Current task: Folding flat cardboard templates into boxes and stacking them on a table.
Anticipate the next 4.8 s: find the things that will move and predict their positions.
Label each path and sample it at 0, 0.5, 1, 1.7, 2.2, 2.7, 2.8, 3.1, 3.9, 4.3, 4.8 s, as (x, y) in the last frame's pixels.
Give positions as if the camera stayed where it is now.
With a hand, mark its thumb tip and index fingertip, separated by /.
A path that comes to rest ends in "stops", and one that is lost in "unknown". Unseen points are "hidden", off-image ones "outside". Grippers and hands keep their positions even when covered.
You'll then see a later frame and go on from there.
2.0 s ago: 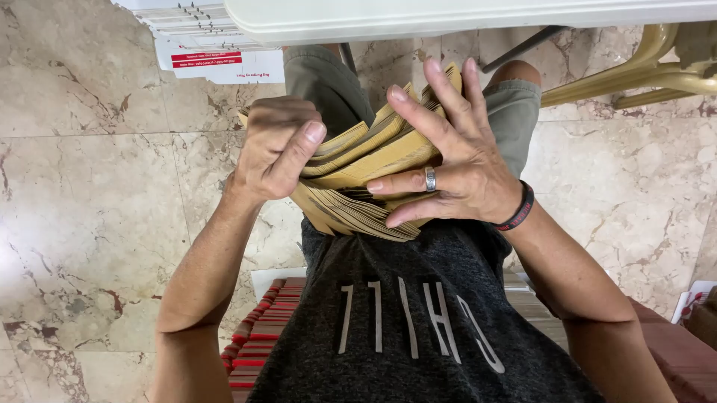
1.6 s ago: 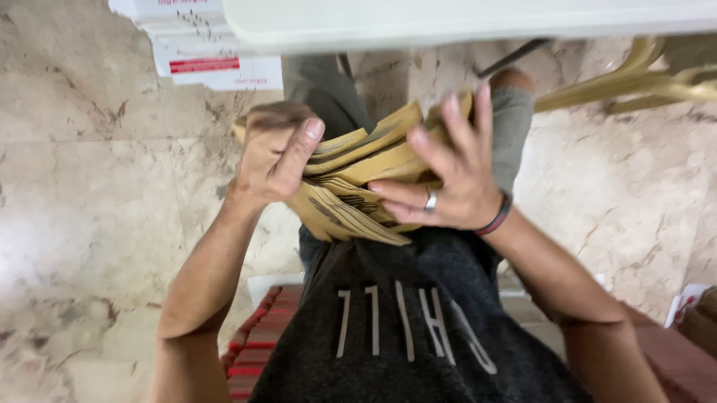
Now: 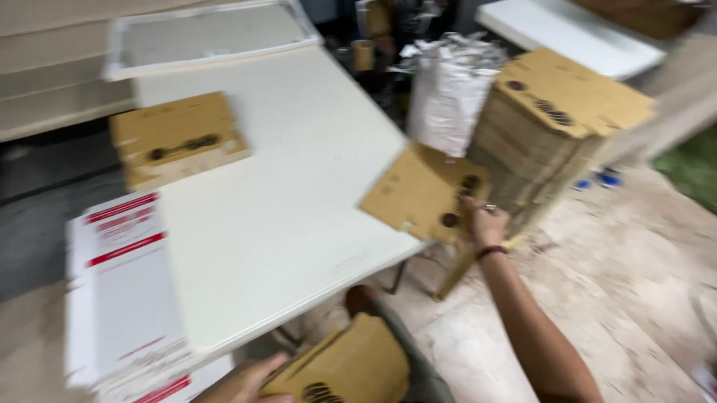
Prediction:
bundle of brown cardboard templates: (342, 369) (321, 382) (259, 391) (226, 166) (267, 217) (266, 217) (261, 214) (262, 212) (164, 101) (173, 124) (179, 127)
left hand: (292, 398)/(294, 362) outside/(293, 377) outside (196, 222)/(165, 201) (229, 250)/(205, 244) (227, 254)/(171, 219) (227, 256)/(167, 222) (226, 265)/(187, 241) (121, 135)/(104, 117) (125, 149)/(106, 147) (157, 76)/(138, 72)
right hand: (464, 199)/(469, 202) (435, 287)/(422, 281) unknown

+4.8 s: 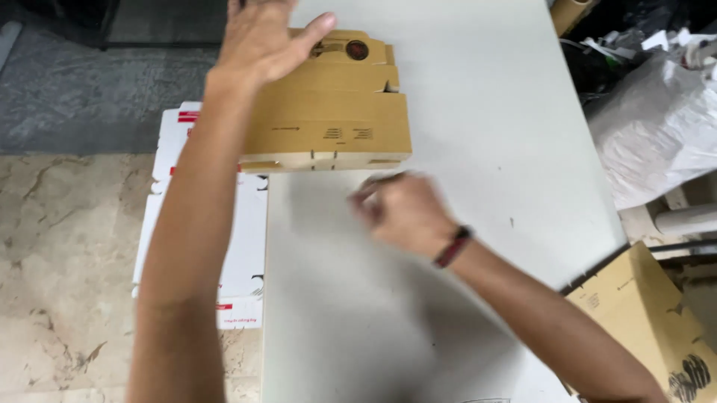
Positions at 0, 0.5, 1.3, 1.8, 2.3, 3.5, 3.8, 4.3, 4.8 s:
bundle of brown cardboard templates: (325, 103) (325, 101) hidden hidden hidden hidden hidden (290, 82) (290, 82)
thick stack of brown cardboard templates: outside outside outside outside outside outside outside outside (612, 319)
left hand: (328, 24)/outside (362, 15)/(324, 40) outside outside outside outside outside outside outside/(637, 328)
right hand: (358, 191)/(376, 207) (324, 196)/(324, 195) outside outside outside outside outside outside outside/(706, 378)

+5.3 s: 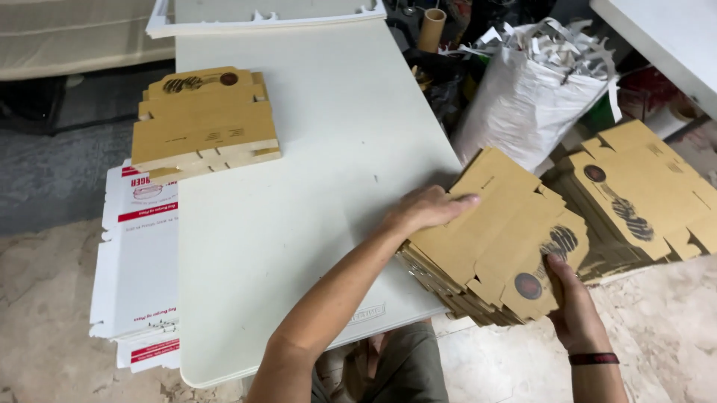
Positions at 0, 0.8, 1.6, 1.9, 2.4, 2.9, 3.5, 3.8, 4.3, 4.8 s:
thick stack of brown cardboard templates: (495, 241) (454, 178) (457, 182) (458, 181) (465, 177) (467, 181) (464, 181) (464, 182) (450, 200) (441, 228)
bundle of brown cardboard templates: hidden hidden hidden hidden hidden hidden hidden hidden (463, 165) (327, 207)
left hand: (485, 198)/(446, 215) (439, 148)/(413, 170) (438, 173)/(415, 157) (436, 168)/(416, 155) (443, 172)/(412, 159) (443, 171)/(416, 160) (438, 168)/(412, 155) (438, 168)/(413, 155) (436, 167)/(412, 153) (283, 193)/(240, 124)
right hand: (554, 253)/(547, 254) (501, 178)/(504, 192) (500, 177)/(533, 184) (501, 179)/(535, 186) (498, 174)/(525, 185) (498, 179)/(520, 192) (497, 182)/(524, 188) (499, 181)/(528, 188) (505, 158)/(513, 167) (332, 185)/(351, 164)

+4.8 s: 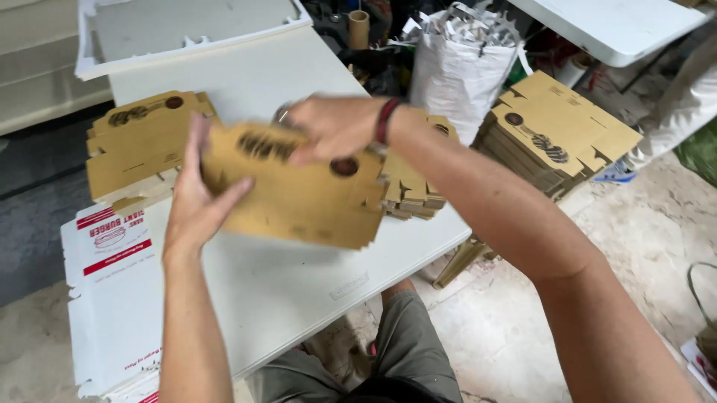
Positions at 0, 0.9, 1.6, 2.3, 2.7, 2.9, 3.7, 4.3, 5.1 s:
bundle of brown cardboard templates: (294, 185) (281, 249) (287, 252) (298, 254) (298, 256) (291, 257) (299, 253) (305, 240) (306, 249)
thin bunch of brown cardboard templates: hidden (399, 149) (402, 150) (236, 196) (269, 208) (264, 229) hidden hidden hidden
left hand: (251, 181)/(198, 126) (246, 269)/(217, 241) (248, 269)/(222, 240) (256, 276)/(222, 252) (259, 278)/(210, 262) (262, 279)/(213, 254) (271, 288)/(223, 247) (269, 286)/(238, 260) (267, 300)/(243, 278)
right hand: (293, 162)/(307, 143) (433, 158)/(457, 148) (447, 149)/(470, 135) (272, 168)/(262, 161) (301, 189)/(314, 189) (282, 224)/(267, 218) (361, 251)/(371, 197) (362, 238)/(362, 210) (378, 241)/(383, 207)

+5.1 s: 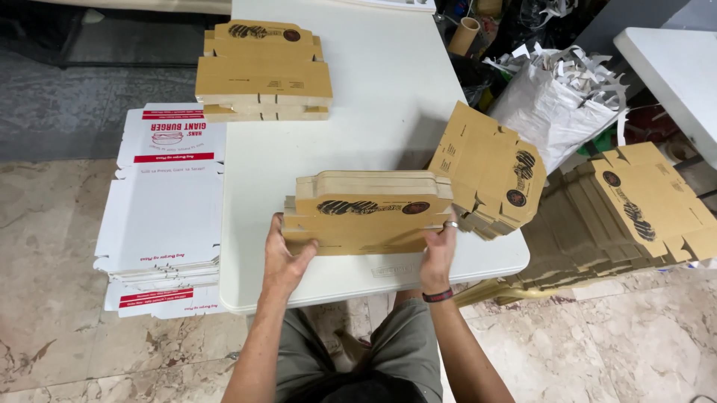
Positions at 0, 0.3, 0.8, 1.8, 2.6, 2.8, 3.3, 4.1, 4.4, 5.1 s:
bundle of brown cardboard templates: (367, 215) (362, 221) (369, 220) (334, 357) outside outside outside outside outside outside
left hand: (315, 246)/(301, 217) (318, 250)/(304, 221) (320, 250)/(305, 216) (291, 358)/(278, 336) (205, 402)/(158, 368) (269, 338)/(267, 342) (238, 330)/(259, 338) (211, 351)/(221, 393) (188, 372)/outside (184, 375)/outside
right hand: (436, 236)/(452, 206) (353, 225)/(366, 126) (366, 217)/(391, 190) (378, 322)/(424, 247) (281, 376)/(316, 349) (271, 392)/(305, 365) (274, 402)/(302, 377) outside outside (350, 377)/(328, 357)

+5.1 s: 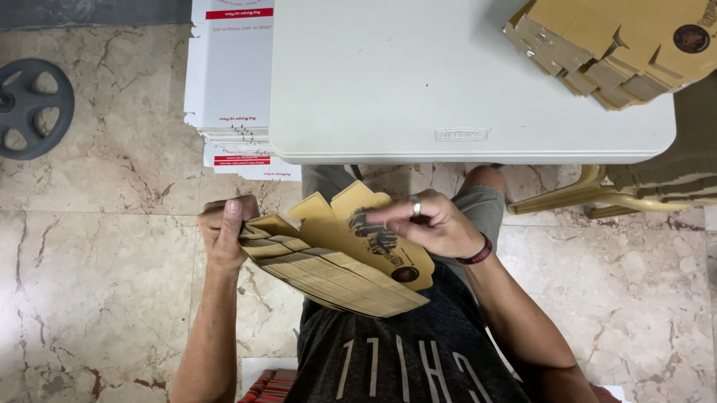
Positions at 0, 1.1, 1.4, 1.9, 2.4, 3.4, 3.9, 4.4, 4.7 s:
bundle of brown cardboard templates: (336, 257) (333, 259) (335, 257) (339, 250) (346, 248) (340, 255) (341, 257) (332, 259) (332, 258)
left hand: (235, 201)/(251, 236) (229, 202)/(253, 241) (232, 201)/(255, 240) (238, 197)/(250, 235) (249, 185)/(261, 225) (260, 184)/(271, 219) (265, 189)/(277, 219) (253, 194)/(268, 226) (252, 195)/(269, 226)
right hand: (391, 231)/(369, 208) (385, 278)/(356, 245) (386, 279)/(357, 244) (383, 223)/(365, 184) (391, 268)/(372, 235) (380, 241)/(353, 231) (395, 275)/(381, 240) (399, 282)/(372, 239) (393, 279)/(366, 231)

